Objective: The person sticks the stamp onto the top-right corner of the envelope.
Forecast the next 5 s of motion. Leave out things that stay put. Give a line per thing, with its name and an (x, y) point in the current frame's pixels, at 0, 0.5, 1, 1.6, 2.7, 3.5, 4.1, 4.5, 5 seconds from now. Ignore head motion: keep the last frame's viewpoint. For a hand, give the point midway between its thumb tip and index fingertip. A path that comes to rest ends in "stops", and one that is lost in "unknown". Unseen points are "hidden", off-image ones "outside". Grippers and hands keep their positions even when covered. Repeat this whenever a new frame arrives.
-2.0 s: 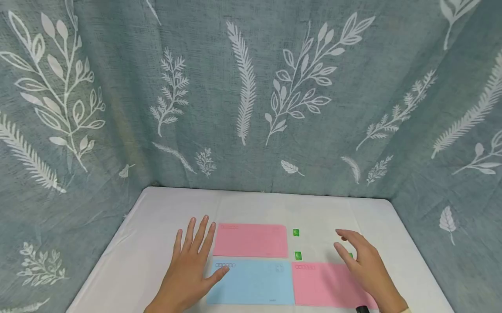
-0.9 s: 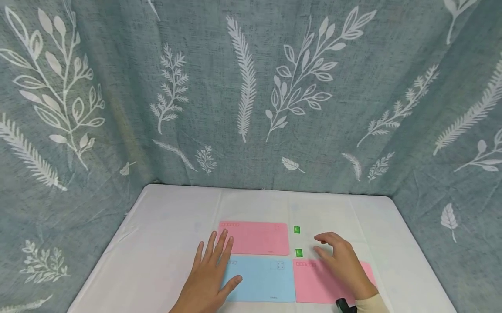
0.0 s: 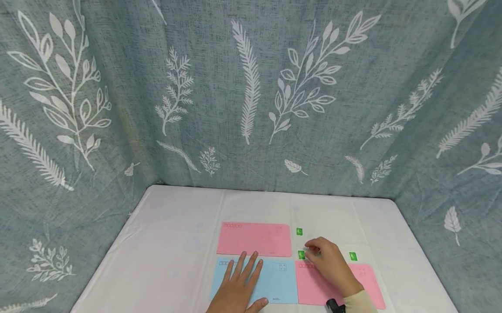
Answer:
left hand: (255, 274) (260, 281) (262, 287) stops

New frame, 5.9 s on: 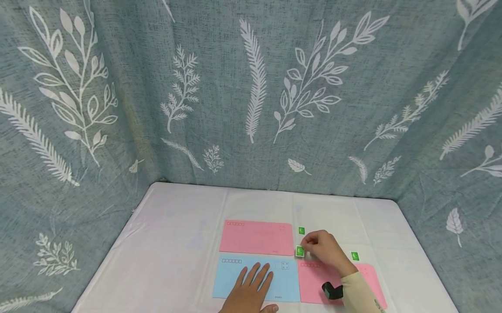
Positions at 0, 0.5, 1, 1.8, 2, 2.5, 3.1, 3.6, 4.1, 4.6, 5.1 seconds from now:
green postage stamp: (300, 252) (297, 254) (292, 256) (288, 257) (287, 257) (284, 260) (280, 262) stops
right hand: (290, 243) (287, 245) (282, 247) (279, 248) (278, 248) (275, 251) (272, 253) stops

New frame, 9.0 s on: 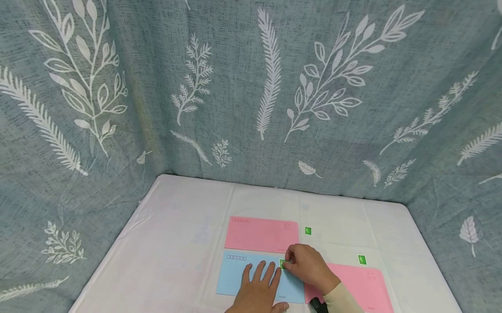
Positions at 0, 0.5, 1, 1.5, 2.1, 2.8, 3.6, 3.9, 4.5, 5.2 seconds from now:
left hand: (274, 281) (275, 280) (274, 281) (273, 282) (274, 281) (273, 281) (273, 281) (273, 281) (272, 280) (272, 253)
right hand: (274, 260) (275, 258) (275, 258) (275, 260) (275, 259) (274, 259) (276, 254) (276, 251) (278, 249) (279, 248)

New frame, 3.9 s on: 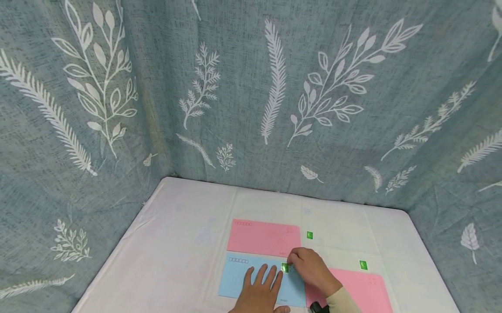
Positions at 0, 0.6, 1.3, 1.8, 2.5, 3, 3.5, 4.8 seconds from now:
left hand: (275, 285) (275, 284) (275, 257) unknown
right hand: (278, 255) (280, 253) (281, 252) (284, 252) (282, 253) (283, 253) (290, 244) (305, 227)

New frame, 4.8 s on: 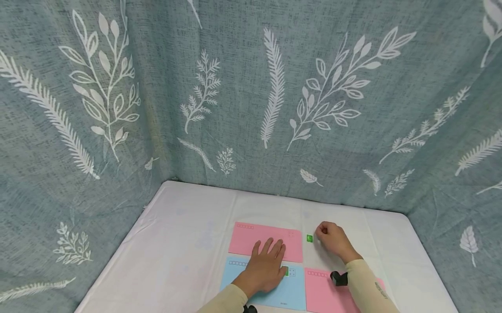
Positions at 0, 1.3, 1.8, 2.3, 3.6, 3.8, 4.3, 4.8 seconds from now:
green postage stamp: (310, 238) (309, 238) (309, 238) (309, 238) (305, 236) (303, 235) (299, 233) (293, 232)
right hand: (305, 230) (302, 233) (302, 232) (300, 232) (296, 228) (294, 228) (290, 225) (285, 225)

